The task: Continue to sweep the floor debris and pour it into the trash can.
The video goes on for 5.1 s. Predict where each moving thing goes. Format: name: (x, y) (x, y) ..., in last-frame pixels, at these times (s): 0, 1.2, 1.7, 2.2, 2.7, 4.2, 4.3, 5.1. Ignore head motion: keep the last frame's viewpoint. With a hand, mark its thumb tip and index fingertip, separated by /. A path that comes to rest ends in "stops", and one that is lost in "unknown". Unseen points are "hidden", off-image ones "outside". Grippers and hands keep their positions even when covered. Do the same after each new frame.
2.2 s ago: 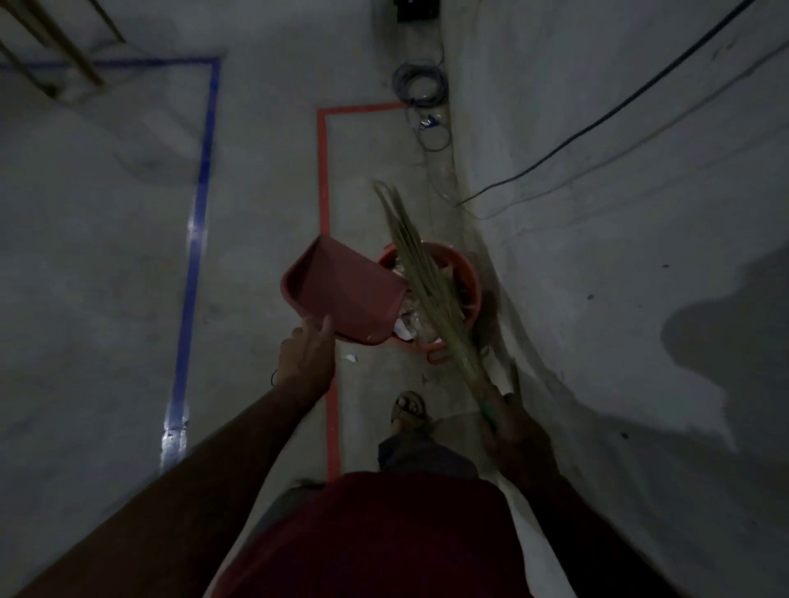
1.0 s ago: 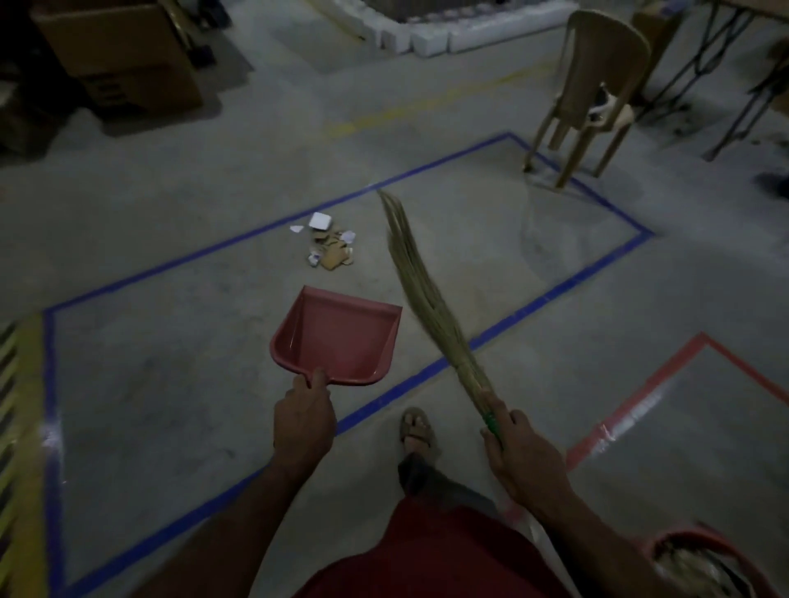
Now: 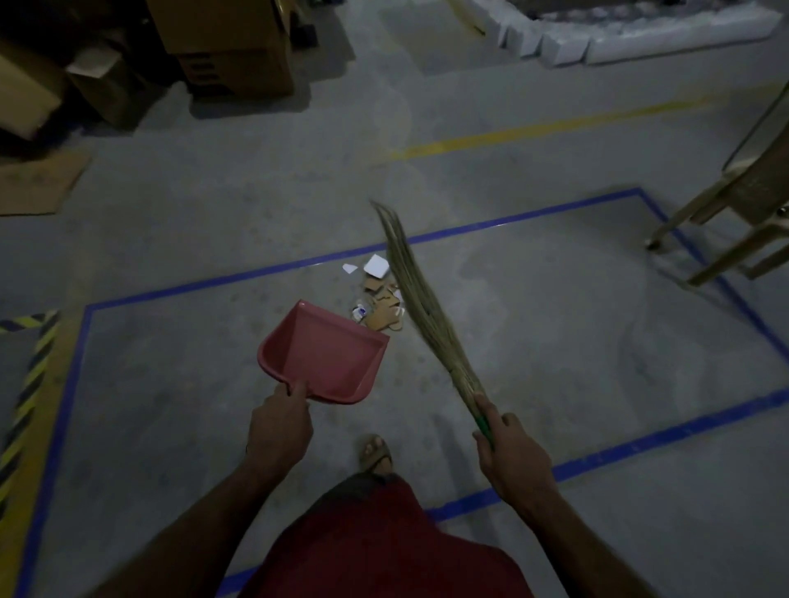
red plastic dustpan: (324, 353) (342, 305) (333, 301) (326, 309) (336, 311) (362, 196) (360, 184) (379, 273)
grass broom with green handle: (446, 348) (412, 297) (412, 286) (390, 302) (412, 290) (410, 232) (409, 226) (387, 375)
bunch of brown cardboard scraps and wrappers: (381, 312) (381, 312) (381, 312) (381, 312) (381, 312) (366, 199) (366, 187) (411, 260)
left hand: (297, 422)/(297, 401) (330, 323)/(331, 316) (319, 320)/(321, 315) (313, 327)/(313, 320) (317, 321)/(320, 317) (353, 224)/(351, 228) (352, 211)/(346, 219) (322, 316)/(337, 302)
right hand: (476, 430)/(486, 391) (419, 320)/(424, 310) (419, 316)/(421, 299) (409, 321)/(408, 311) (422, 312)/(423, 299) (435, 288)/(437, 266) (431, 290)/(435, 261) (334, 513)/(370, 466)

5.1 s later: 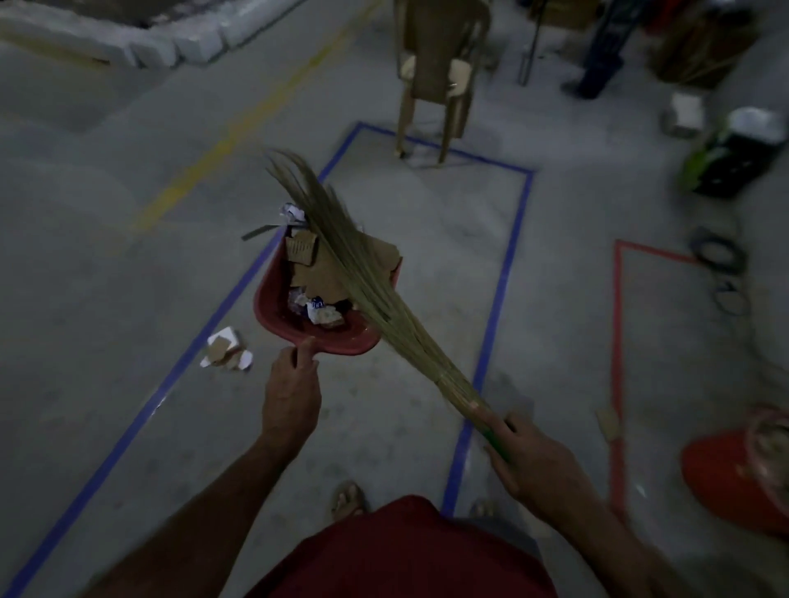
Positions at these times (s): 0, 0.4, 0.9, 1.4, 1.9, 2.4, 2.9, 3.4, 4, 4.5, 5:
red plastic dustpan: (323, 296) (546, 334) outside outside outside outside outside outside (746, 497) (538, 557) (374, 430)
grass broom with green handle: (417, 346) (660, 432) outside outside outside outside outside outside outside (629, 452) (455, 321)
bunch of brown cardboard scraps and wrappers: (319, 273) (508, 298) (709, 358) outside outside outside outside outside outside hidden hidden
left hand: (313, 371)/(313, 348) (522, 404)/(525, 380) (763, 470)/(771, 446) outside outside outside outside outside outside/(751, 565) outside (426, 505)/(401, 488)
right hand: (489, 454)/(476, 402) (720, 581)/(720, 508) outside outside outside outside outside outside outside (715, 498)/(690, 456) (520, 346)/(497, 316)

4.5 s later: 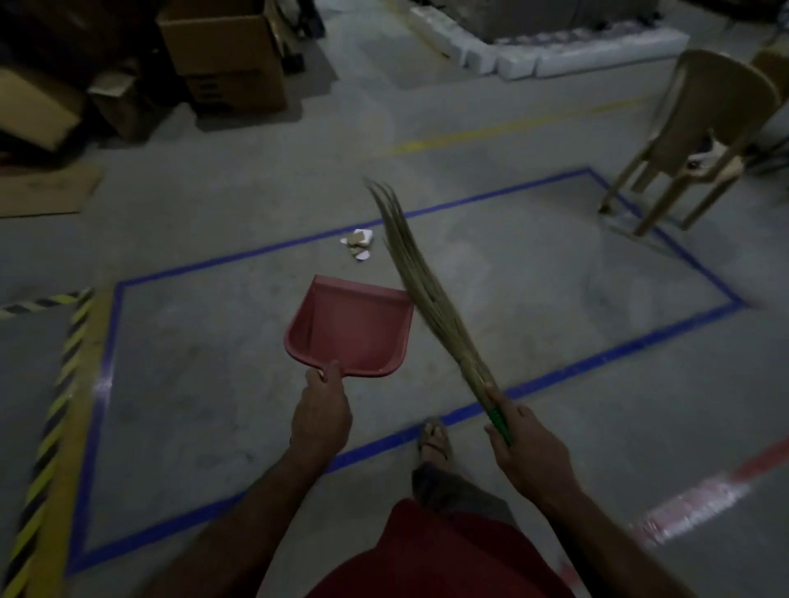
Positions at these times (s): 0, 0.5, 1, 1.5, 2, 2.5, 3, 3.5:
red plastic dustpan: (350, 327) (351, 233) (336, 201) (327, 191) (336, 230) (341, 239) (352, 235) (342, 237)
grass broom with green handle: (454, 335) (442, 212) (413, 173) (394, 160) (387, 199) (389, 220) (374, 232) (383, 227)
white foam piece with paper scraps: (359, 240) (359, 240) (359, 240) (359, 240) (359, 240) (359, 240) (349, 248) (338, 252)
left hand: (332, 397)/(333, 369) (337, 282)/(336, 268) (323, 229)/(321, 220) (313, 207)/(314, 202) (327, 239)/(327, 236) (324, 247)/(328, 245) (338, 245)/(343, 239) (330, 250)/(333, 245)
right hand: (489, 431)/(496, 384) (470, 262)/(472, 233) (433, 206)/(437, 189) (406, 182)/(409, 171) (394, 211)/(397, 203) (399, 230)/(398, 223) (388, 243)/(383, 230) (390, 244)/(388, 228)

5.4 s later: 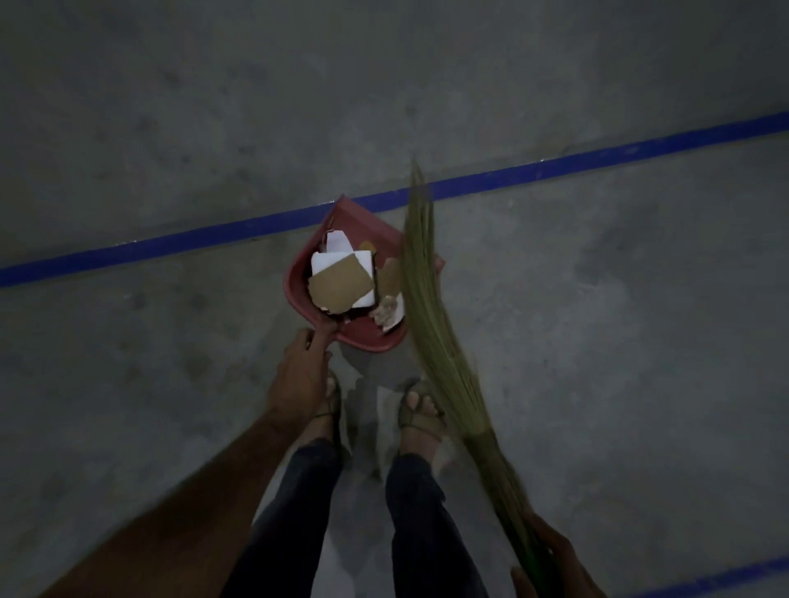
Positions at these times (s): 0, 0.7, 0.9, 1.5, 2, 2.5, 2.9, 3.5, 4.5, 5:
white foam piece with paper scraps: hidden hidden (365, 249) outside outside outside outside outside outside outside

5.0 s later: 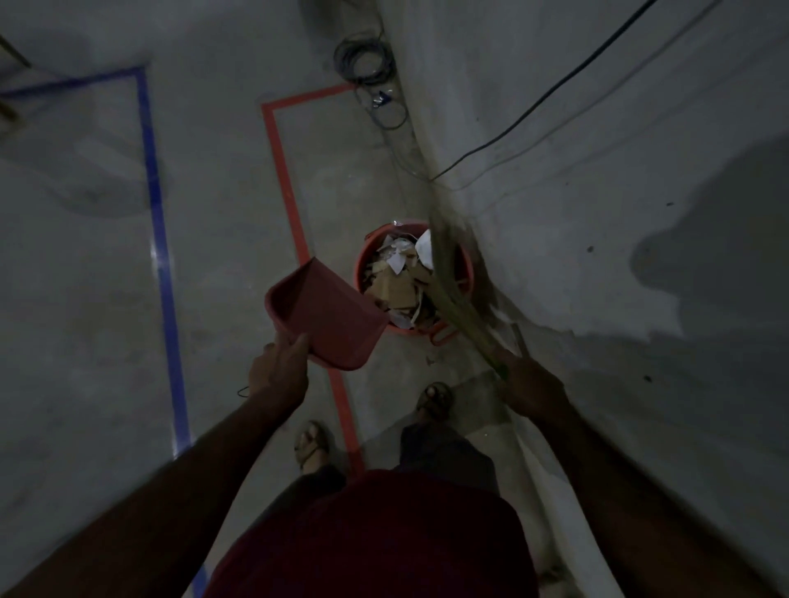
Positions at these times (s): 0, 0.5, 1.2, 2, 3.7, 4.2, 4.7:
red plastic dustpan: (325, 314) (318, 323) (250, 346) (233, 399) (310, 363) (333, 324) (367, 265)
grass broom with green handle: (469, 323) (455, 353) (371, 364) (324, 358) hidden hidden (458, 388)
small brown cardboard piece: (308, 315) (308, 315) (308, 315) (308, 315) (314, 377) hidden hidden
left hand: (294, 364)/(303, 339) (287, 371)/(296, 345) (217, 396)/(225, 372) (207, 447)/(218, 428) (290, 413)/(294, 391) unknown
right hand: (500, 377)/(498, 351) (495, 436)/(495, 387) (406, 459)/(407, 407) (354, 408)/(342, 382) unknown

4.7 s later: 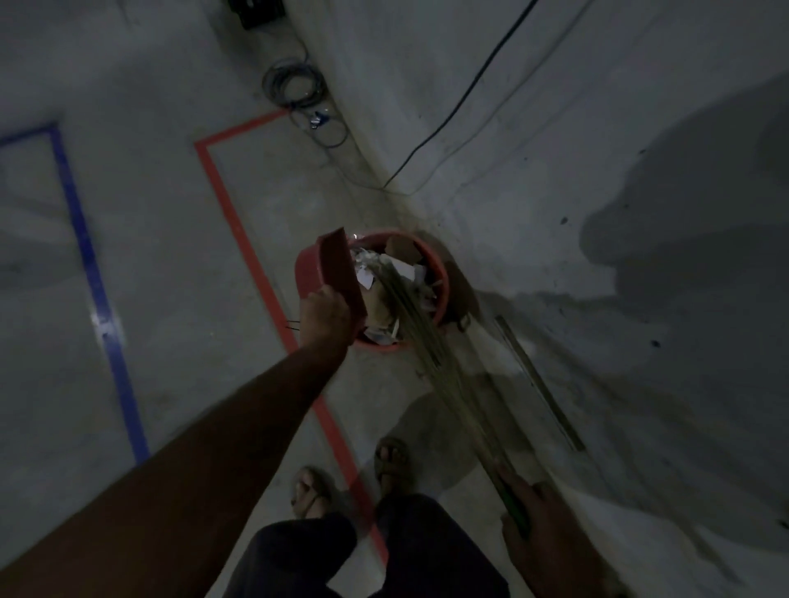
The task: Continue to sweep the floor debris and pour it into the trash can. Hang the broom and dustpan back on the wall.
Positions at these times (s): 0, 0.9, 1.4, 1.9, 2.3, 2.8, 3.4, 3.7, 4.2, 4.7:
red plastic dustpan: (332, 281) (283, 443) (279, 477) outside outside outside (155, 547) (145, 490) outside hidden
grass broom with green handle: (459, 397) (474, 451) (482, 482) (351, 521) outside outside (427, 557) (412, 477) hidden hidden
left hand: (345, 324)/(335, 313) (257, 519)/(265, 490) (245, 572)/(253, 530) outside outside outside (122, 520)/(55, 487) (109, 443)/(30, 391) unknown

